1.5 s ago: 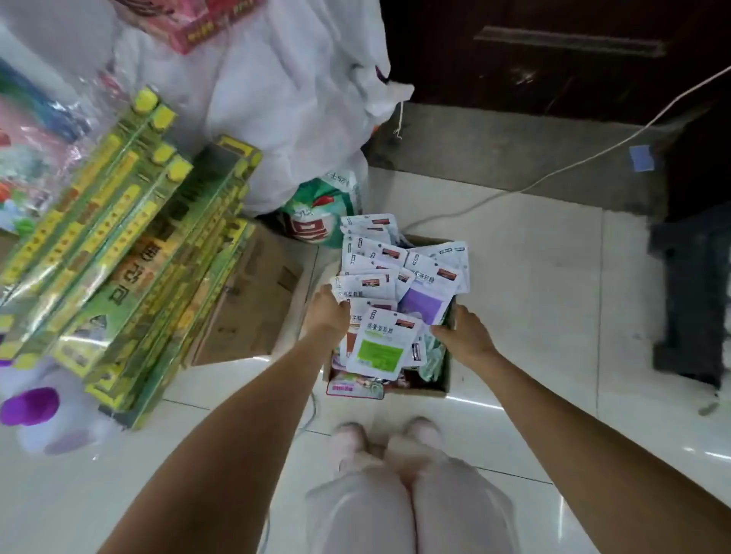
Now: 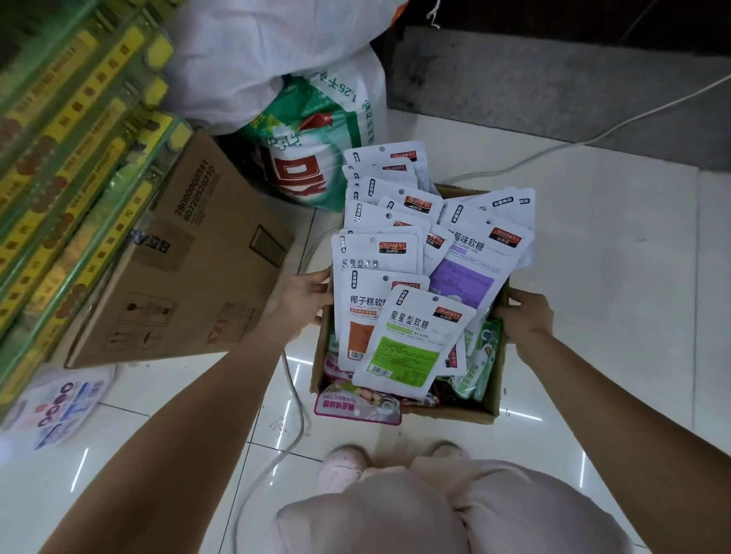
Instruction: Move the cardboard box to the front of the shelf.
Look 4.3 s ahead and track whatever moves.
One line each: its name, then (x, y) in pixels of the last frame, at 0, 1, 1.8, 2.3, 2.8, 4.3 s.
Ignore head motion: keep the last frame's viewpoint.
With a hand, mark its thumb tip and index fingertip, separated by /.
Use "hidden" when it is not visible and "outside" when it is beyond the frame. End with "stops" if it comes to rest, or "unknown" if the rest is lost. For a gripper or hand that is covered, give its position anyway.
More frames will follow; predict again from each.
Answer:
cardboard box of candy bags: (411, 308) outside hidden hidden hidden hidden
coconut gummy bag: (365, 314) (416, 408) hidden hidden hidden hidden
green star gummy bag: (411, 343) outside hidden hidden hidden hidden
green star gummy bag: (375, 254) (515, 57) hidden hidden hidden hidden
purple berry gummy bag: (471, 265) outside hidden hidden hidden hidden
left hand: (341, 301)/(341, 273) (222, 350)/(306, 231) unknown
right hand: (492, 309)/(498, 290) outside unknown

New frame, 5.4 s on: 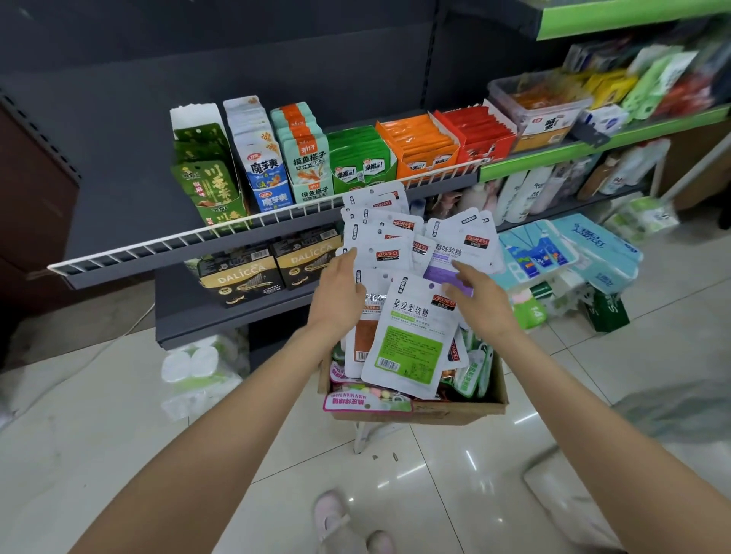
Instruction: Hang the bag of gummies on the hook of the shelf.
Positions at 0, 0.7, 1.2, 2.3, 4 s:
coconut gummy bag: (368, 320) (368, 320) (421, 192) (466, 46) outside
green star gummy bag: (412, 337) (398, 325) (369, 291) (418, 33) (400, 19)
left hand: (355, 279)/(351, 246) (367, 275)/(368, 265) (415, 243)/(405, 177) (406, 17)/outside outside
right hand: (444, 284)/(453, 262) (407, 281)/(422, 285) (415, 172)/(427, 181) (483, 27)/outside outside

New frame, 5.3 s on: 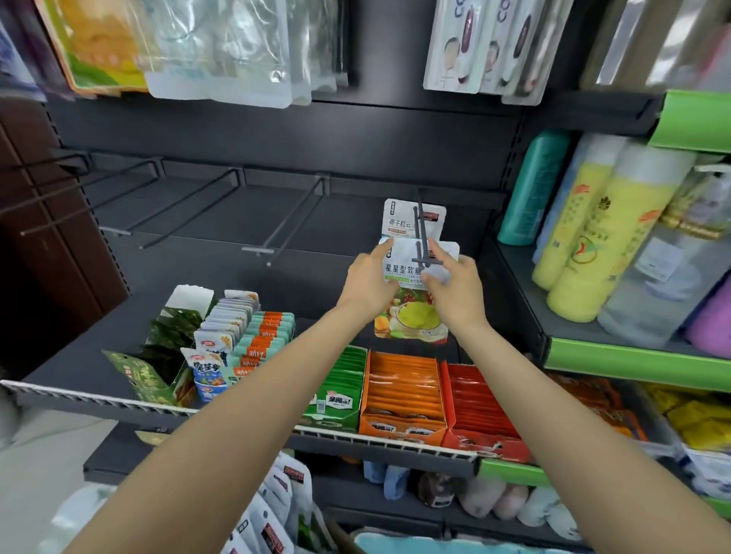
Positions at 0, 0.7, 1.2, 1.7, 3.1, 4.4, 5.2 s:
green star gummy bag: (415, 294) (410, 240) (414, 232) stops
chocolate milk candy bag: hidden hidden hidden outside outside (421, 328) (420, 326)
green star gummy bag: hidden hidden hidden outside outside (337, 313) (341, 302)
left hand: (393, 281)/(390, 237) (406, 238)/(391, 205) (357, 297)/(363, 292) (203, 545)/(215, 502) (201, 497)/(232, 459) (325, 263)/(332, 264) (332, 256)/(337, 253)
right hand: (425, 272)/(433, 236) (420, 239)/(425, 205) (394, 300)/(385, 289) (273, 551)/(271, 515) (239, 456)/(232, 474) (433, 289)/(445, 248) (435, 282)/(448, 237)

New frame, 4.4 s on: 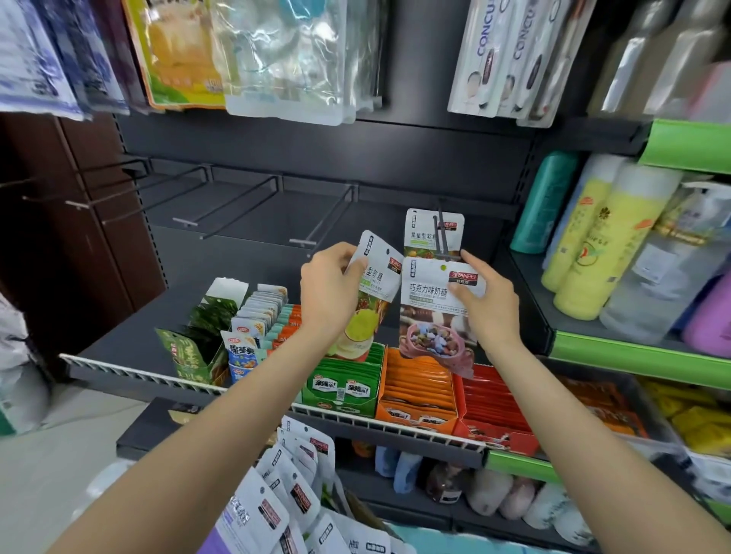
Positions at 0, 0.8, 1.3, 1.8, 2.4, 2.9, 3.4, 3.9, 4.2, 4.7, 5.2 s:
chocolate milk candy bag: (439, 316) (438, 315) (429, 266) (430, 246) (435, 225) (435, 225) (435, 225) (435, 225) hidden hidden hidden
green star gummy bag: (368, 297) (370, 291) (373, 286) (378, 292) (433, 328) (433, 321) (431, 278) (428, 255) (431, 243) stops
chocolate milk candy bag: (288, 550) (288, 550) (288, 550) (288, 550) (288, 550) (288, 550) (288, 550) (288, 550) (288, 550) (288, 550) (275, 535)
purple berry gummy bag: (242, 520) (242, 520) (242, 520) (242, 520) (242, 520) (242, 520) (242, 520) (242, 520) (242, 520) (242, 520) (274, 512)
left hand: (359, 254)/(365, 256) (364, 249)/(369, 248) (370, 241)/(377, 236) (378, 249)/(381, 245) (413, 283)/(406, 250) (404, 282)/(413, 251) (419, 264)/(414, 227) (416, 246)/(412, 216) (393, 269)/(400, 265) (257, 469)/(264, 439) outside/(253, 482)
right hand: (450, 283)/(462, 247) (452, 277)/(465, 239) (452, 244)/(457, 218) (448, 217)/(460, 208) (455, 287)/(464, 254) (457, 284)/(459, 259) (447, 263)/(453, 233) (443, 245)/(445, 220) (424, 278)/(417, 268) (304, 486)/(298, 462) (271, 533)/(275, 515)

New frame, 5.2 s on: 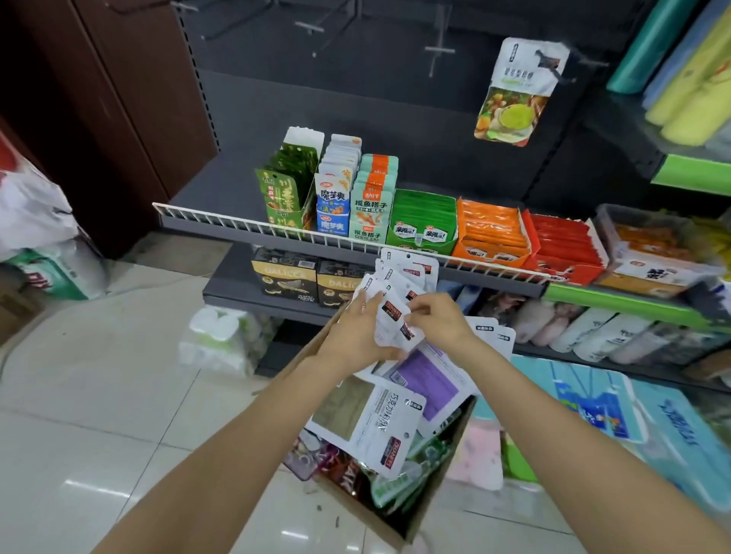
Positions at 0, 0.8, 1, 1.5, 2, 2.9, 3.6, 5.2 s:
chocolate milk candy bag: (400, 326) (455, 226) (503, 197) (553, 146) (558, 138) (526, 98) (572, 45) (572, 45)
purple berry gummy bag: (383, 320) (419, 206) (455, 164) (503, 99) (497, 104) (491, 103) (523, 155) (517, 101)
left hand: (406, 354)/(380, 288) (436, 171)/(446, 170) (468, 119)/(478, 129) (504, 51)/(504, 66) (504, 55)/(504, 67) (506, 48)/(505, 57) (532, 92)/(532, 100) (516, 88)/(517, 44)
right hand: (407, 317)/(404, 309) (484, 199)/(503, 169) (538, 165)/(557, 136) (584, 110)/(577, 88) (591, 102)/(587, 78) (545, 89)/(537, 87) (595, 101)/(597, 79) (551, 85)/(556, 54)

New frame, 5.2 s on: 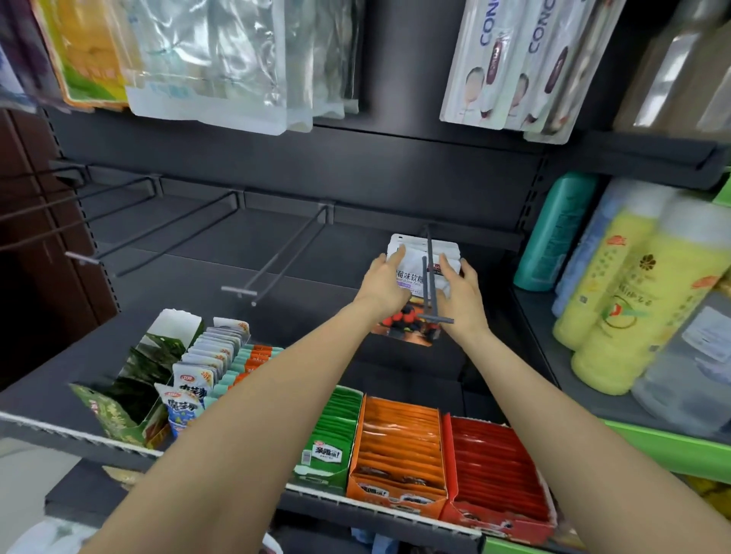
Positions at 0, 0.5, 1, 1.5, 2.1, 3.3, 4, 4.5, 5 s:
purple berry gummy bag: (413, 294) (420, 271) stops
purple berry gummy bag: hidden hidden outside outside outside (411, 389) (413, 341) (414, 291) (420, 295)
green star gummy bag: outside outside outside outside outside (320, 368) (336, 356) (352, 378) (419, 399)
left hand: (399, 290)/(398, 244) (371, 326)/(383, 314) outside outside outside (284, 315)/(303, 305) (304, 301)/(322, 293) (327, 316)/(346, 328) (375, 333)/(387, 292)
right hand: (437, 289)/(440, 256) (417, 339)/(408, 318) outside outside outside (443, 334)/(433, 340) (447, 299)/(443, 294) (455, 296)/(456, 275) (456, 348)/(452, 314)

